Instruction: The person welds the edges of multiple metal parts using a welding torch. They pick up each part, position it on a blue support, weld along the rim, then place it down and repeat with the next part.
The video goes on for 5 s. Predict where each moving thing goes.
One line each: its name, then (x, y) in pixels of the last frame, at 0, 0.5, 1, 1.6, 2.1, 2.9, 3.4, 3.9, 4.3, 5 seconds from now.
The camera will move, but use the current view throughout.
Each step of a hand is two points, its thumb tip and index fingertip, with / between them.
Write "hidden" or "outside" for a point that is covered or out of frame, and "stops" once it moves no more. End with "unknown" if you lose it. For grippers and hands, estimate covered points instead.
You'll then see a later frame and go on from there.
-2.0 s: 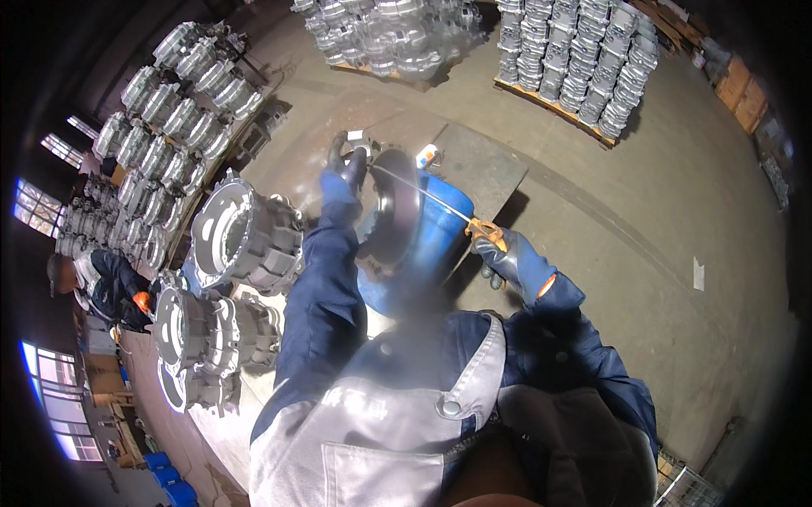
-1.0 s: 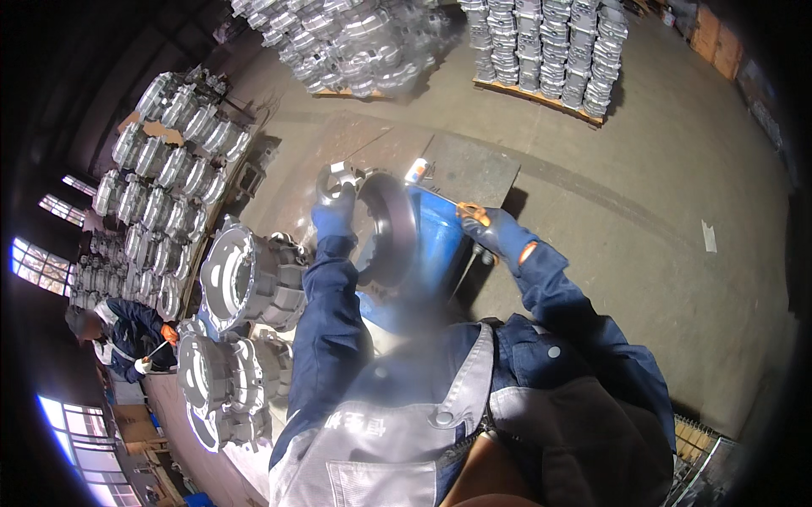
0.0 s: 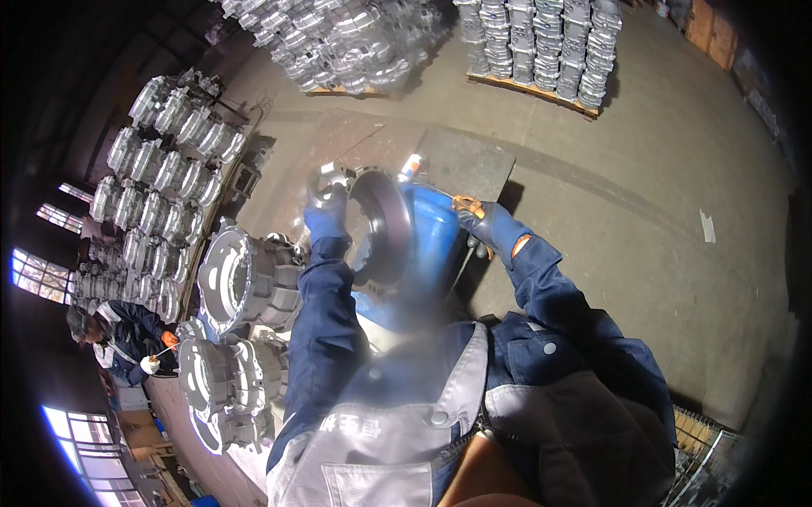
long metal file with orange handle: (440, 193) (439, 192) (439, 193) (447, 199) (446, 207) (444, 213) (454, 239) (465, 286) (468, 203) (470, 166)
left hand: (338, 185)/(319, 173) (338, 185)/(317, 173) (338, 185)/(318, 174) (334, 187)/(315, 175) (335, 183)/(317, 170) (336, 187)/(316, 176) (334, 185)/(314, 175) (335, 183)/(317, 178) (325, 197)/(310, 185) (347, 214)/(356, 204)
right hand: (452, 209)/(452, 212) (448, 204)/(451, 211) (446, 202)/(447, 205) (460, 207)/(460, 221) (461, 214)/(459, 230) (462, 221)/(457, 223) (468, 253)/(475, 258) (503, 297)/(488, 289) (477, 221)/(489, 228) (493, 175)/(498, 175)

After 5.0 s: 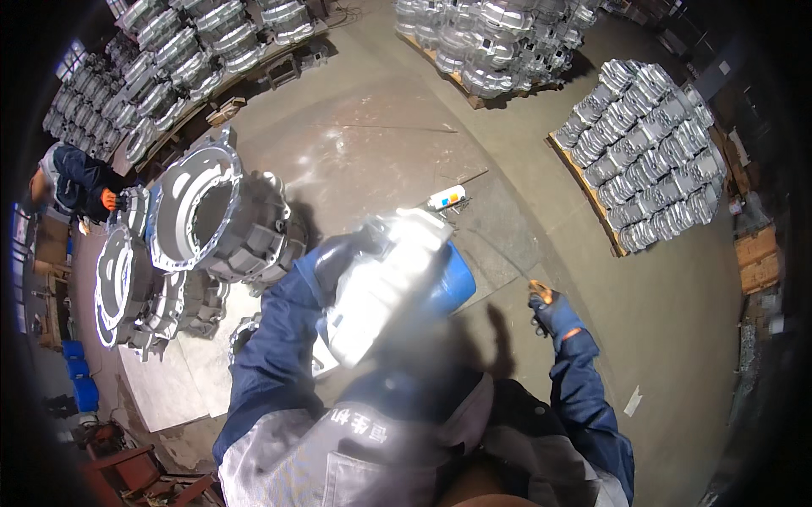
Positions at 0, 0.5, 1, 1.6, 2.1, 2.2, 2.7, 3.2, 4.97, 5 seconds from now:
long metal file with orange handle: (515, 267) (477, 203) (510, 335) (511, 299) (484, 270) (471, 280) (490, 336) (475, 359) (407, 278) (415, 276)
ring-shaped cast metal housing: (387, 281) (383, 197) (384, 131) stops
ring-shaped cast metal housing: (245, 337) (245, 337) (245, 337) (245, 337) (245, 337) (245, 337) (264, 358) (268, 357) (372, 287) (373, 285)
left hand: (379, 269)/(394, 255) (388, 179)/(387, 182) (397, 141)/(393, 135) (410, 156)/(410, 156) (338, 282)/(335, 272) (328, 327)/(322, 319) (298, 355)/(283, 354) (303, 356)/(289, 354) (381, 302)/(386, 277) (380, 299)/(387, 276)
right hand: (529, 297)/(530, 294) (480, 224)/(486, 231) (507, 360)/(513, 362) (516, 339)/(517, 338) (496, 325)/(498, 307) (489, 333)/(490, 317) (512, 385)/(505, 377) (474, 407)/(481, 395) (413, 313)/(423, 297) (420, 312)/(430, 295)

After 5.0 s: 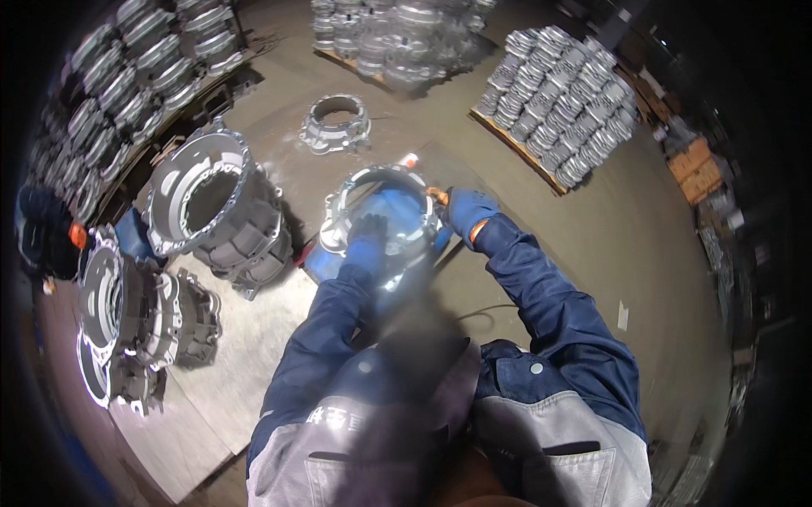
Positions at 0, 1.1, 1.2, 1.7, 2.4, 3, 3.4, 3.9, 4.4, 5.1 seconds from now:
long metal file with orange handle: (421, 188) (490, 301) (487, 297) (466, 317) (468, 296) (471, 312) (474, 308) (431, 248) (490, 310) (465, 325)
ring-shaped cast metal housing: (382, 218) (392, 231) (392, 231) (383, 230) (378, 229) (377, 229) (379, 231) (377, 227) (388, 229) (384, 226)
left hand: (385, 240)/(386, 218) (429, 258)/(401, 236) (411, 257)/(395, 225) (385, 258)/(366, 251) (381, 258)/(366, 250) (375, 256)/(365, 248) (375, 257)/(368, 249) (376, 255)/(372, 253) (402, 249)/(395, 248) (375, 253)/(372, 243)
right hand: (435, 212)/(435, 202) (505, 325)/(509, 325) (497, 329)/(498, 321) (475, 346)/(480, 345) (469, 320)/(468, 312) (476, 340)/(470, 339) (483, 335)/(479, 328) (440, 262)/(445, 258) (499, 345)/(492, 337) (475, 356)/(467, 351)

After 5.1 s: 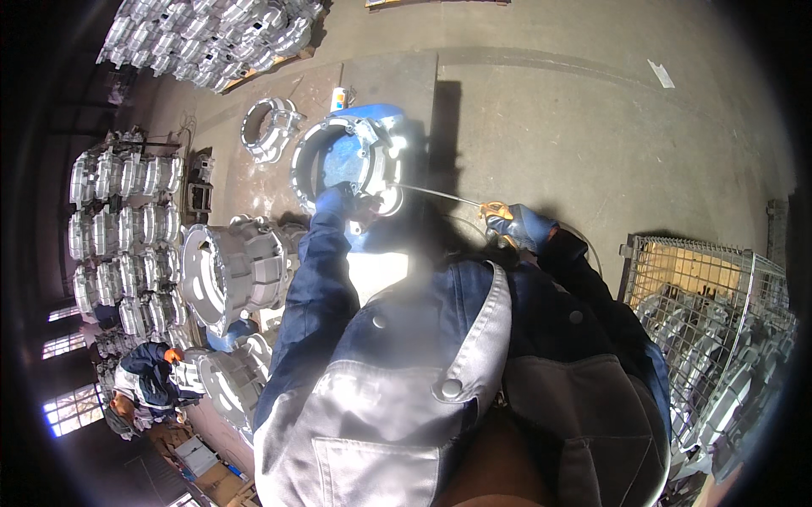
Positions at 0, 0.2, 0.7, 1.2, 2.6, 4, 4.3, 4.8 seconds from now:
long metal file with orange handle: (457, 198) (458, 197) (484, 168) (475, 176) (467, 194) (401, 118) (493, 160) (535, 145)
ring-shaped cast metal housing: (346, 169) (349, 168) (350, 174) (351, 173) (359, 168) (356, 171) (365, 168) (349, 155)
left hand: (356, 194)/(350, 188) (358, 198)/(350, 196) (380, 179)/(365, 180) (370, 200)/(354, 196) (361, 204)/(358, 196) (315, 193)/(323, 190) (343, 122)/(357, 126) (304, 118)/(321, 122)
right hand: (488, 221)/(480, 220) (489, 218)/(483, 221) (503, 208)/(498, 198) (504, 199)/(501, 208) (490, 220)/(488, 214) (415, 119)/(447, 118) (515, 187)/(513, 173) (551, 187)/(551, 179)

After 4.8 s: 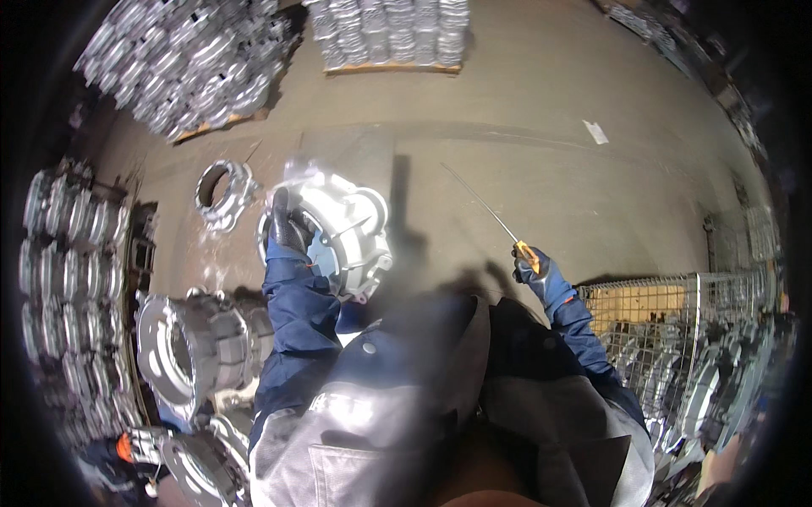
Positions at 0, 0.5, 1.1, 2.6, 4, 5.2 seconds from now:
long metal file with orange handle: (500, 223) (364, 211) (357, 264) (359, 215) (364, 202) (386, 265)
ring-shaped cast metal housing: (326, 234) (288, 261) (289, 258) (284, 247) stops
left hand: (283, 191)/(297, 197) (224, 238)/(229, 223) (263, 224)/(242, 199) (247, 212)/(240, 202) (241, 205)/(243, 201) (236, 210)/(236, 205)
right hand: (516, 260)/(514, 252) (382, 231)/(377, 223) (372, 254)/(377, 255) (371, 224)/(378, 226) (386, 222)/(382, 216) (411, 284)/(398, 273)

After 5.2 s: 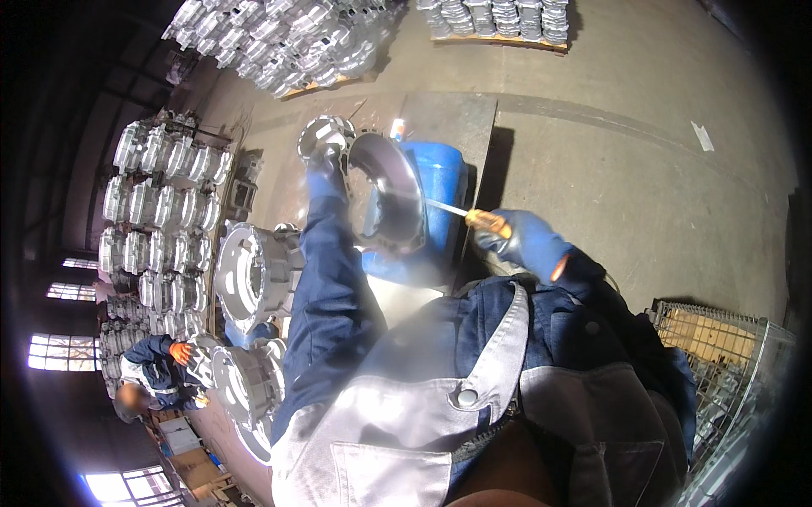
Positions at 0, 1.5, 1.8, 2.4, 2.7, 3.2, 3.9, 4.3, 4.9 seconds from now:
long metal file with orange handle: (455, 210) (438, 167) (436, 168) (426, 164) (424, 151) (435, 144) (446, 146) (444, 148) (451, 149)
left hand: (331, 150)/(333, 147) (335, 153)/(338, 152) (335, 155)/(338, 155) (337, 157)/(338, 155) (348, 155)/(339, 153) stops
right hand: (476, 232)/(468, 222) (462, 192)/(466, 189) (458, 194)/(462, 191) (450, 174)/(454, 183) (445, 165)/(452, 163) (454, 160)/(459, 162) (459, 161)/(467, 169) (456, 162)/(465, 168) (467, 157)/(474, 174)

